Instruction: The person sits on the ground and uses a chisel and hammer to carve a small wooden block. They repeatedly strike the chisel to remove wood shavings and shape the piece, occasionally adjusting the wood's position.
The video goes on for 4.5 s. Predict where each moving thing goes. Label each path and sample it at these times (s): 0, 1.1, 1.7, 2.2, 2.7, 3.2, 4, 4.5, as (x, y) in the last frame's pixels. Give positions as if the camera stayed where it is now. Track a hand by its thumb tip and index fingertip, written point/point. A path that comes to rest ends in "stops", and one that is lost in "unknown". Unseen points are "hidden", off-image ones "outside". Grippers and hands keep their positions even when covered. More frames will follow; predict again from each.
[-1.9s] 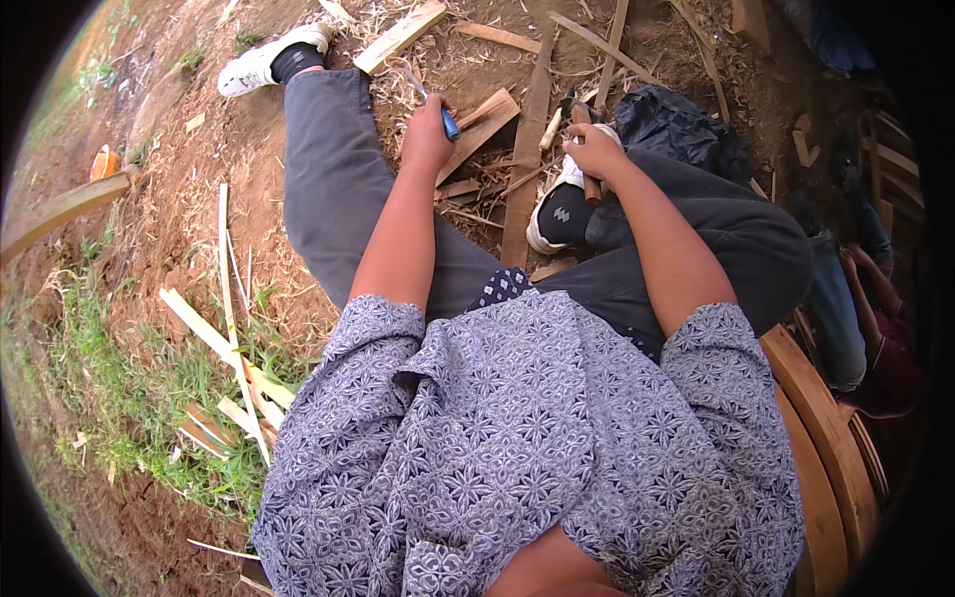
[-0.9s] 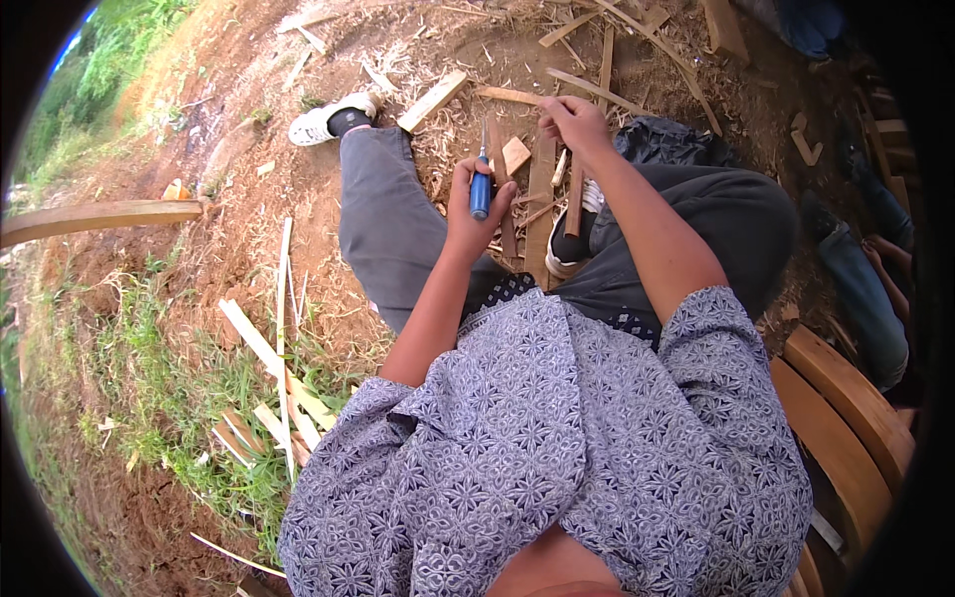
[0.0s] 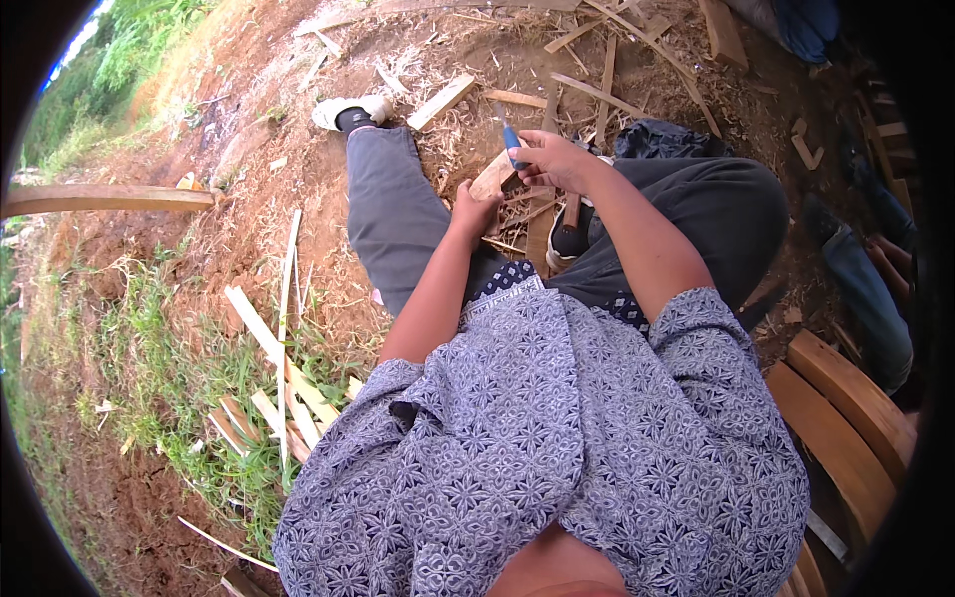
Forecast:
blue-handled chisel: (509, 134) (537, 188) (543, 197) (554, 206) stops
thin pointed wooden stick: hidden (499, 199) (510, 206) (518, 211) stops
left hand: (503, 195)/(469, 177) (492, 228)/(500, 210) (509, 229)/(506, 223) (519, 230)/(518, 224) (523, 236)/(522, 223) (522, 242)/(523, 225) (517, 227)/(515, 226) (520, 229)/(517, 231)
right hand: (510, 154)/(512, 146) (537, 198)/(538, 190) (547, 209)/(550, 193) (560, 220)/(549, 202) (558, 211)/(556, 198) (556, 213)/(552, 201) stops

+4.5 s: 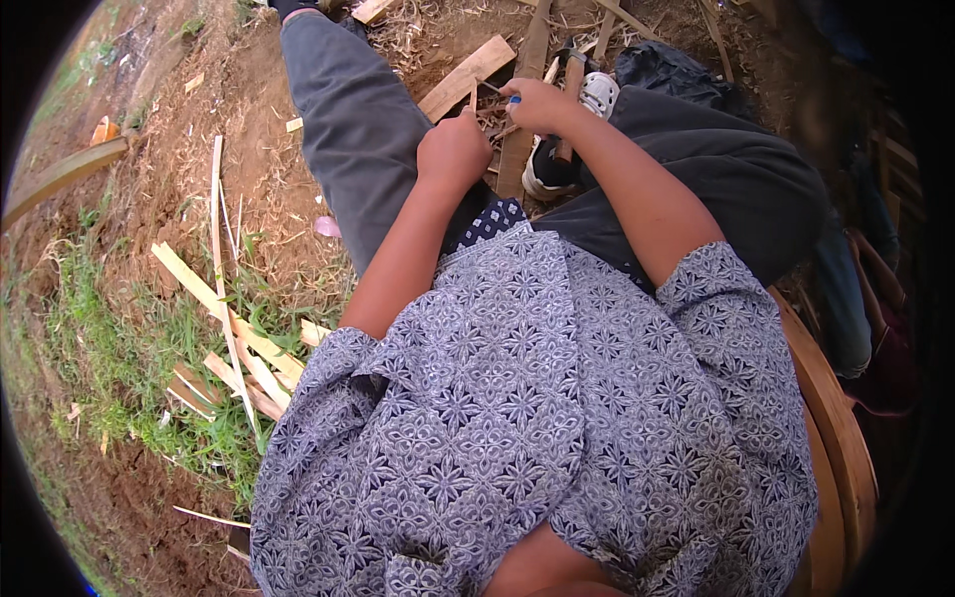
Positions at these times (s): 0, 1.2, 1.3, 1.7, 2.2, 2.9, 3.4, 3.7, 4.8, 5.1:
blue-handled chisel: (510, 97) (536, 88) (540, 87) (548, 86) (556, 82) (562, 81) (553, 80) (558, 76) stops
thin pointed wooden stick: (473, 104) (501, 106) (506, 105) (513, 96) (505, 93) (508, 97) (506, 98) (512, 90) stops
left hand: (473, 128)/(468, 130) (503, 134)/(496, 135) (508, 134)/(500, 134) (517, 126)/(508, 126) (510, 120)/(504, 120) (511, 121)/(505, 124) (511, 119)/(504, 121) (513, 118)/(506, 119) (515, 129)/(510, 122) (517, 128)/(508, 117)
right hand: (510, 111)/(504, 93) (534, 99)/(535, 84) (540, 98)/(538, 83) (547, 98)/(545, 79) (545, 80)/(550, 75) (545, 79)/(549, 71) (541, 80)/(548, 74) (545, 77)/(547, 73) (554, 76)/(555, 67) (542, 80)/(546, 68)

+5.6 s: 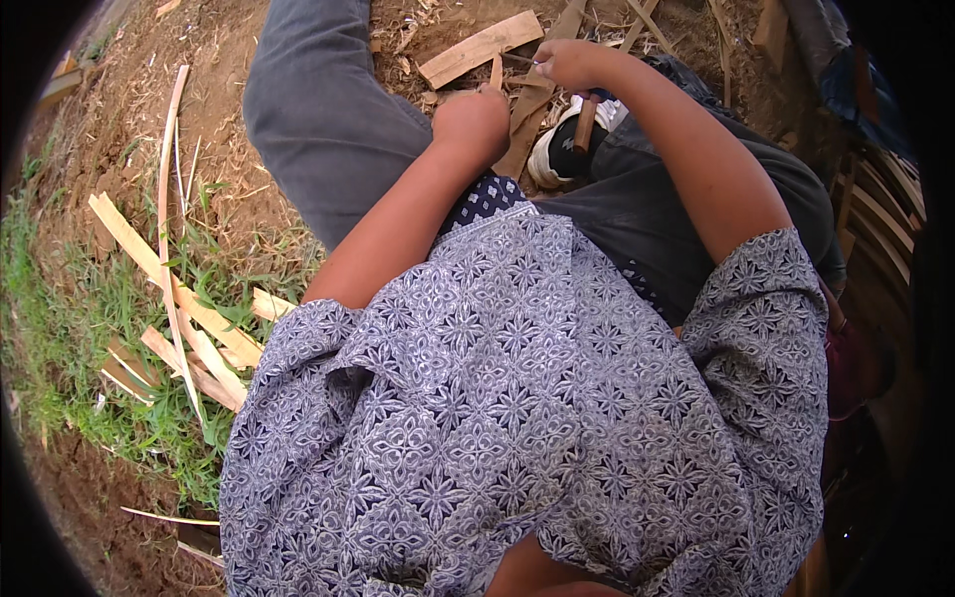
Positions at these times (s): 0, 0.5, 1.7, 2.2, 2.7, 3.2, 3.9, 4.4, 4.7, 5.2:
blue-handled chisel: (551, 70) (542, 63) (550, 74) (555, 66) (548, 67) (551, 77) (534, 78) (527, 73) (531, 79) (518, 75)
thin pointed wooden stick: (495, 82) (494, 76) (493, 81) (497, 82) (499, 78) (491, 79) (481, 79) (480, 77) (476, 80) (473, 80)
left hand: (487, 114)/(482, 106) (486, 111)/(481, 104) (492, 108)/(482, 109) (496, 111)/(485, 109) (497, 109)/(487, 109) (491, 100)/(483, 102) (482, 94)/(475, 102) (479, 96)/(472, 100) (475, 99)/(469, 104) (471, 101)/(465, 104)
right hand: (538, 70)/(539, 61) (522, 67)/(526, 58) (534, 72)/(535, 62) (539, 60)/(539, 55) (531, 68)/(536, 59) (535, 73)/(535, 66) (522, 80)/(533, 95) (521, 79)/(523, 90) (522, 81)/(533, 100) (513, 81)/(518, 87)

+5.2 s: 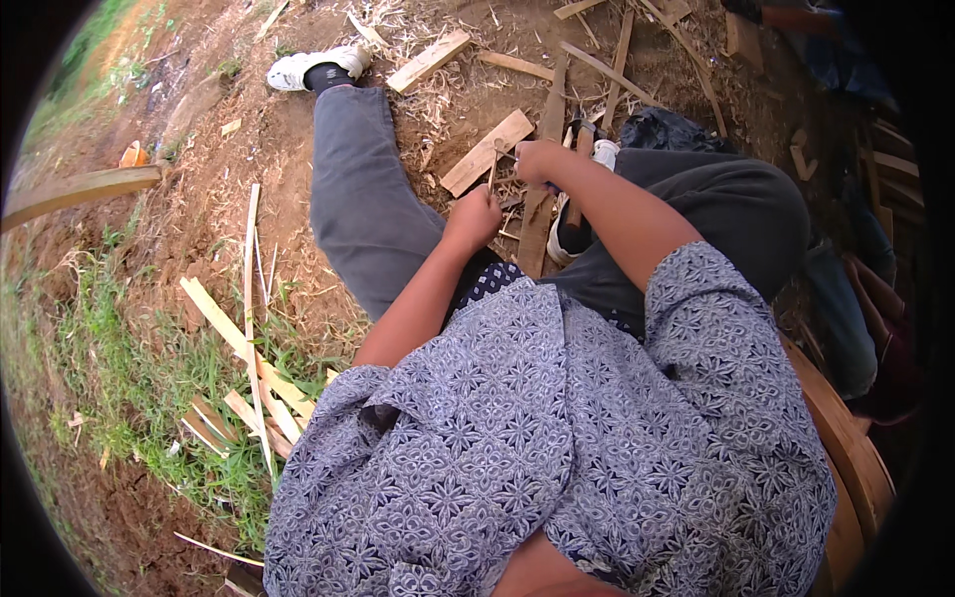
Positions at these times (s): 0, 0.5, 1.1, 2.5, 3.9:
blue-handled chisel: (530, 166) (544, 164) (490, 50) (408, 15) hidden
thin pointed wooden stick: (491, 179) (499, 177) (501, 76) (433, 34) hidden
left hand: (492, 198)/(489, 201) (502, 192)/(500, 195) (392, 232)/(380, 209) (288, 270)/(271, 258) (300, 313)/(284, 291)
right hand: (526, 172)/(533, 176) (526, 164)/(537, 169) (470, 53)/(486, 57) (391, 27)/(399, 29) (364, 5)/(388, 13)

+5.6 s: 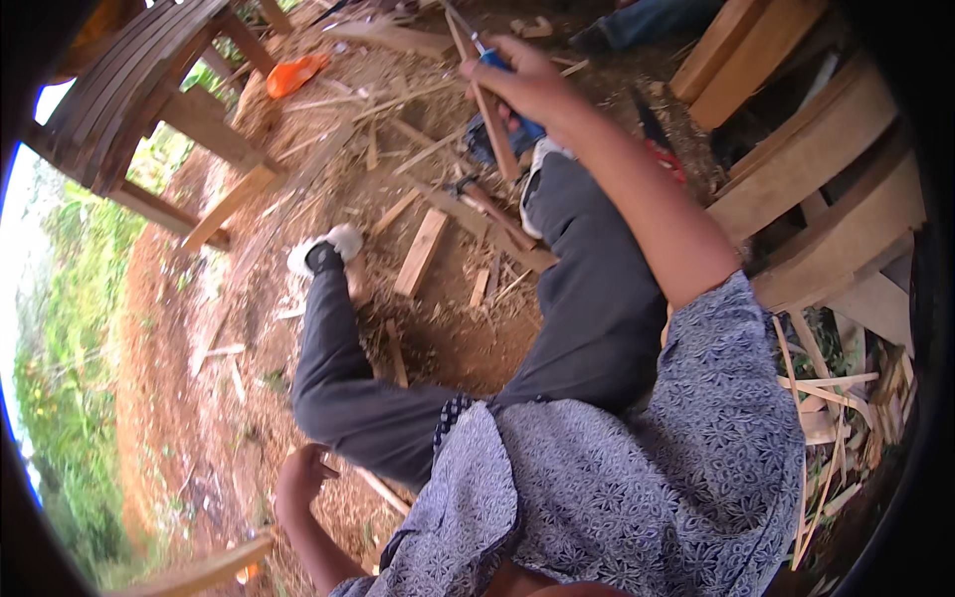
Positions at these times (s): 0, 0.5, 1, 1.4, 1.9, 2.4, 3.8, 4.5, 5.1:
blue-handled chisel: (486, 57) (412, 46) (480, 79) (503, 66) (496, 79) (485, 91) (448, 314) (469, 298) (474, 302)
thin pointed wooden stick: (483, 97) (404, 84) (481, 121) (506, 106) (508, 122) (497, 139) hidden (448, 330) (443, 338)
rectangular wooden block: (421, 252) (421, 252) (421, 252) (421, 252) (422, 238) (443, 285) (444, 319) stops
left hand: (335, 462)/(336, 449) (429, 304)/(450, 274) (503, 318)/(494, 329) (495, 320)/(495, 318) (431, 280)/(404, 260) (433, 332)/(420, 313) (457, 369)/(442, 353) (472, 358)/(465, 344) (456, 352)/(454, 344)
right hand: (469, 67)/(477, 49) (378, 62)/(394, 40) (454, 105)/(463, 75) (477, 73)/(483, 53) (482, 84)/(478, 64) (458, 99)/(461, 70) (447, 332)/(449, 318) (455, 302)/(461, 301) (455, 305)/(454, 291)

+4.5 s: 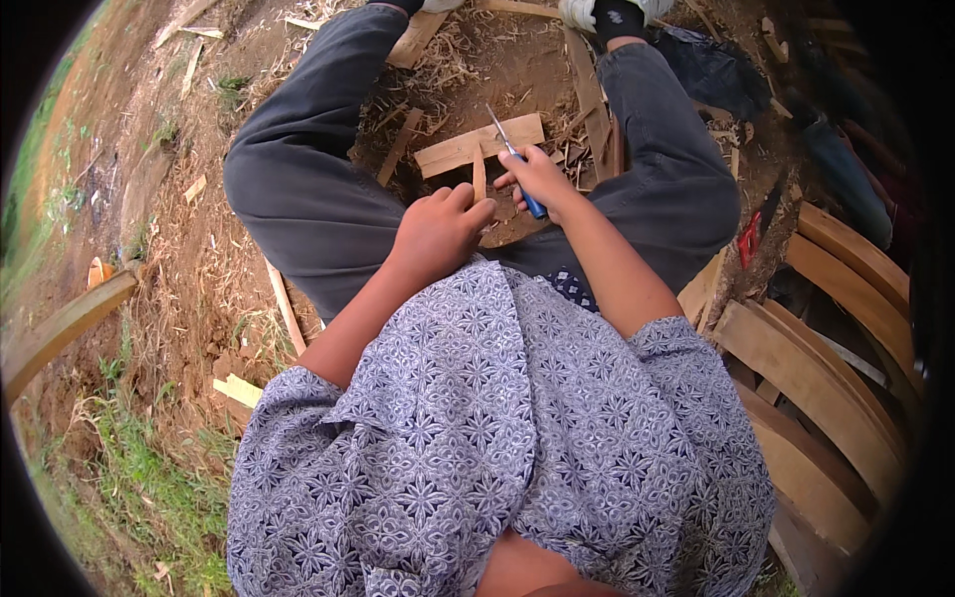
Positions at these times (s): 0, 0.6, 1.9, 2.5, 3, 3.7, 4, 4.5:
blue-handled chisel: (516, 161) (514, 166) (540, 201) (541, 197) (549, 198) (531, 189) (545, 190) (542, 191)
thin pointed wooden stick: (479, 182) (466, 186) (470, 203) (470, 209) stops
left hand: (479, 230)/(486, 213) (468, 212)/(472, 202) (482, 239)/(474, 231) (472, 250)/(473, 237) stops
right hand: (501, 154)/(503, 155) (495, 155)/(500, 136) (511, 185)/(503, 175) (508, 182)/(503, 171) (509, 185)/(505, 172) (501, 171)/(498, 158) (510, 179)/(504, 168) (510, 178)/(500, 167)

